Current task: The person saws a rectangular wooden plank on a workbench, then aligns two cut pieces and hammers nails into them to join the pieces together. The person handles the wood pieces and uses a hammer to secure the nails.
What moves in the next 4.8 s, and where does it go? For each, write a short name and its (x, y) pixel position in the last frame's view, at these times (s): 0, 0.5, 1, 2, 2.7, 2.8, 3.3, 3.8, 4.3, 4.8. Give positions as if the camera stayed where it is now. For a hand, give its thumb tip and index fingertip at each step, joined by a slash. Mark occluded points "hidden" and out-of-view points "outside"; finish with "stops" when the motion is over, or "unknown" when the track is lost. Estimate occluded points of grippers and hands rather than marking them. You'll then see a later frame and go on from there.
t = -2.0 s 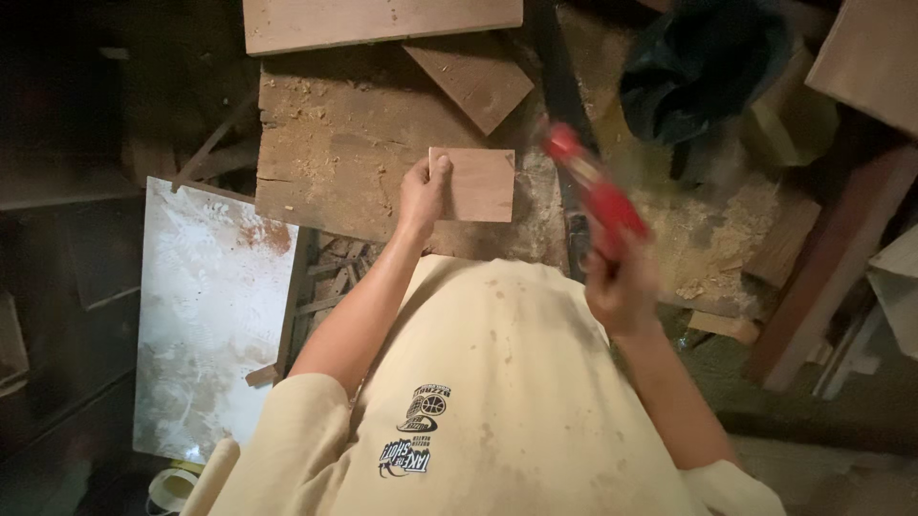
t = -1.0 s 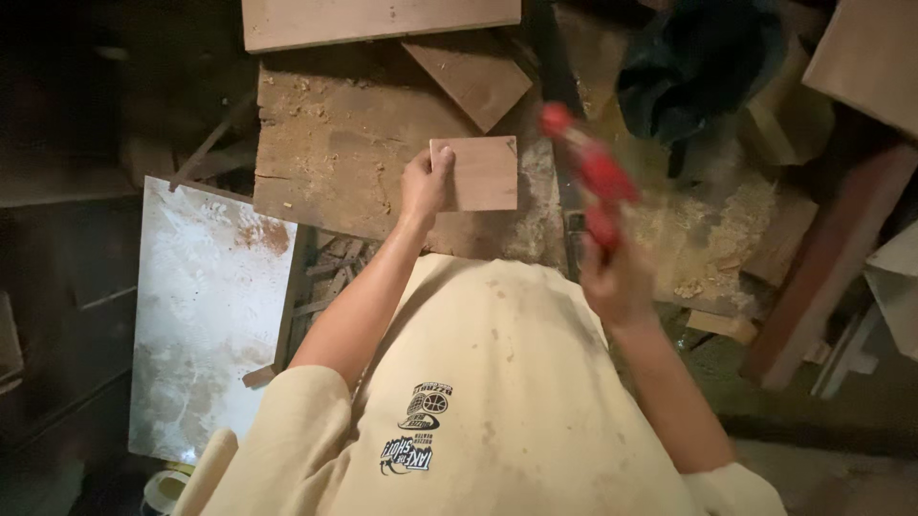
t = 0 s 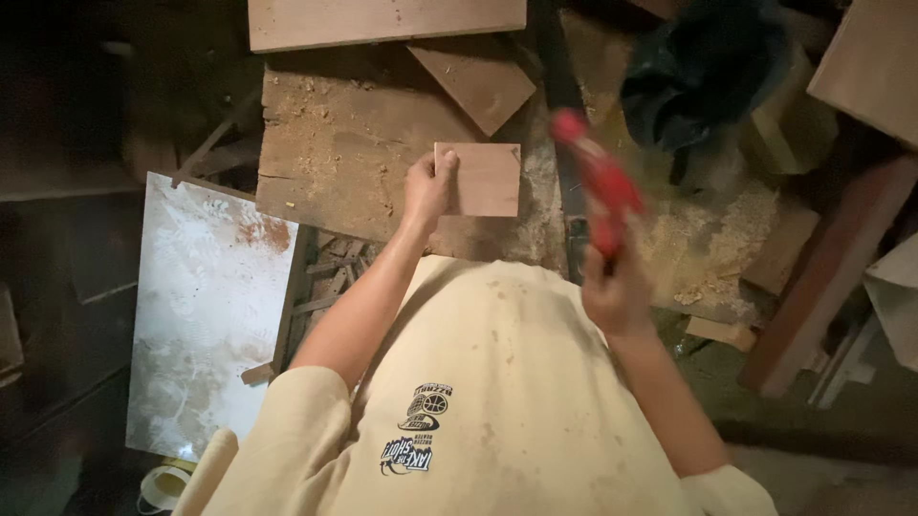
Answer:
red claw hammer: (604, 201) (575, 190) (667, 219) (724, 249) (595, 175) (669, 186) (567, 182) (562, 185) (553, 191) (575, 171)
right hand: (593, 249)/(605, 239) (578, 236)/(593, 232) (616, 260)/(621, 247) (628, 261)/(631, 246) (592, 226)/(596, 224) (628, 231)/(619, 238) (569, 231)/(587, 233) (567, 232)/(580, 222) (565, 238)/(582, 238) (574, 222)/(584, 224)

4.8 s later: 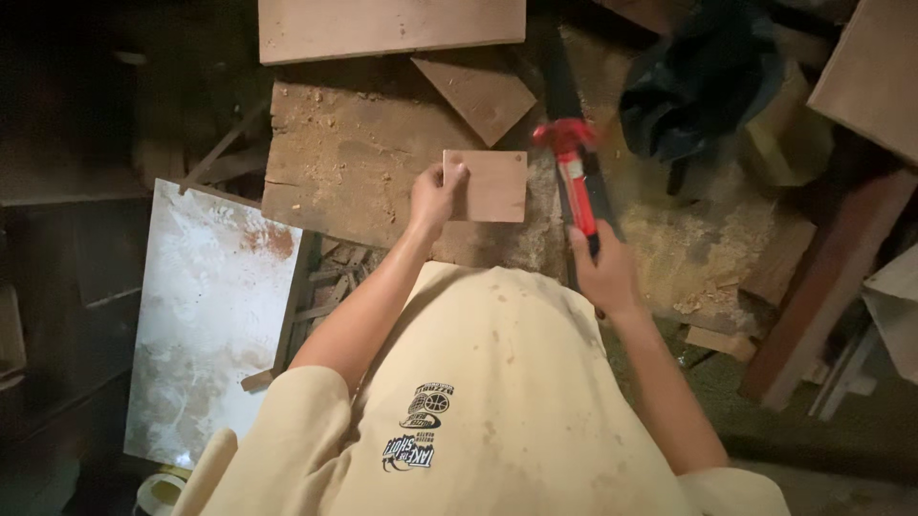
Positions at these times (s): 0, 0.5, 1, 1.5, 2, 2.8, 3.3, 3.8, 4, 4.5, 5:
red claw hammer: (575, 183) (562, 192) (597, 177) (557, 189) (592, 176) (583, 166) (572, 200) (590, 203) (559, 212) (552, 241) (552, 241)
L-shaped joined plywood pieces: (485, 186) (487, 182) (486, 181) (486, 186) (487, 186) (485, 175) (487, 181) (475, 194) (470, 196) (472, 200) (464, 205)
left hand: (463, 165)/(461, 168) (466, 165)/(461, 165) (463, 160)/(460, 165) (469, 172)/(460, 168) (464, 164)/(460, 168) (462, 159)/(460, 166) (462, 160)/(459, 166) (456, 190)/(450, 176) (452, 200)/(447, 182) (442, 221)/(441, 204) (441, 246)/(439, 227)
right hand: (574, 233)/(584, 235) (568, 239)/(585, 239) (586, 231)/(594, 222) (557, 225)/(576, 231) (578, 227)/(589, 222) (568, 216)/(582, 222) (560, 234)/(577, 239) (573, 228)/(590, 217) (555, 237)/(572, 219) (570, 213)/(577, 196) (578, 199)/(576, 192)

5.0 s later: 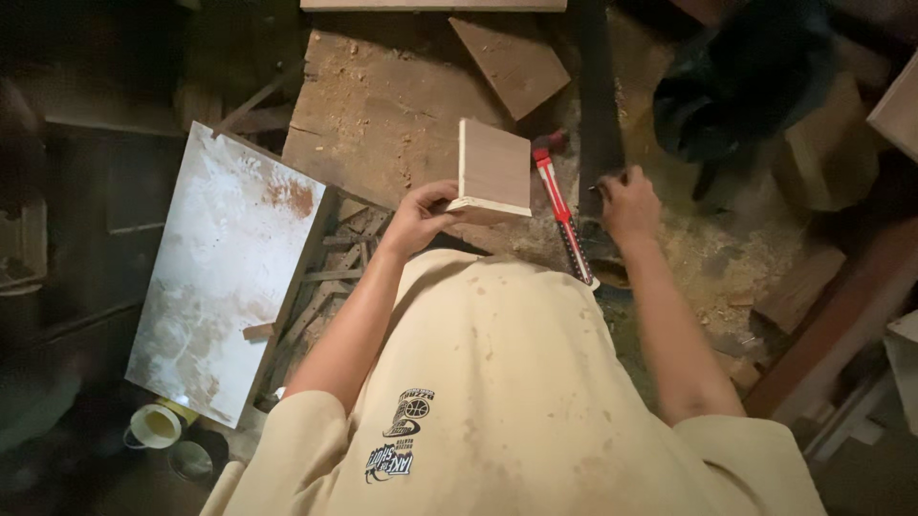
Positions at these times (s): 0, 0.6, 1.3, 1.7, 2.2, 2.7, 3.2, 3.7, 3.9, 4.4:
L-shaped joined plywood pieces: (491, 178) (528, 204) (548, 185) (551, 184) (547, 184) (532, 189) (513, 195) (524, 206) (525, 206) (519, 192)
small metal nail: (598, 185) hidden hidden hidden hidden hidden hidden hidden hidden (589, 155)
left hand: (462, 216)/(463, 197) (488, 229)/(500, 207) (526, 206)/(531, 161) (527, 199)/(533, 156) (523, 204)/(532, 151) (513, 172)/(491, 141) (497, 176)/(492, 161) (485, 181)/(488, 175) (486, 184)/(488, 178) (490, 161)/(496, 162)
right hand: (604, 192)/(603, 184) (579, 179)/(600, 167) (558, 182)/(612, 175) (561, 183)/(615, 178) (557, 184)/(609, 178) (544, 178)/(592, 167) (526, 180)/(560, 167) (537, 182)/(577, 165) (538, 185)/(576, 168) (593, 152)/(597, 156)

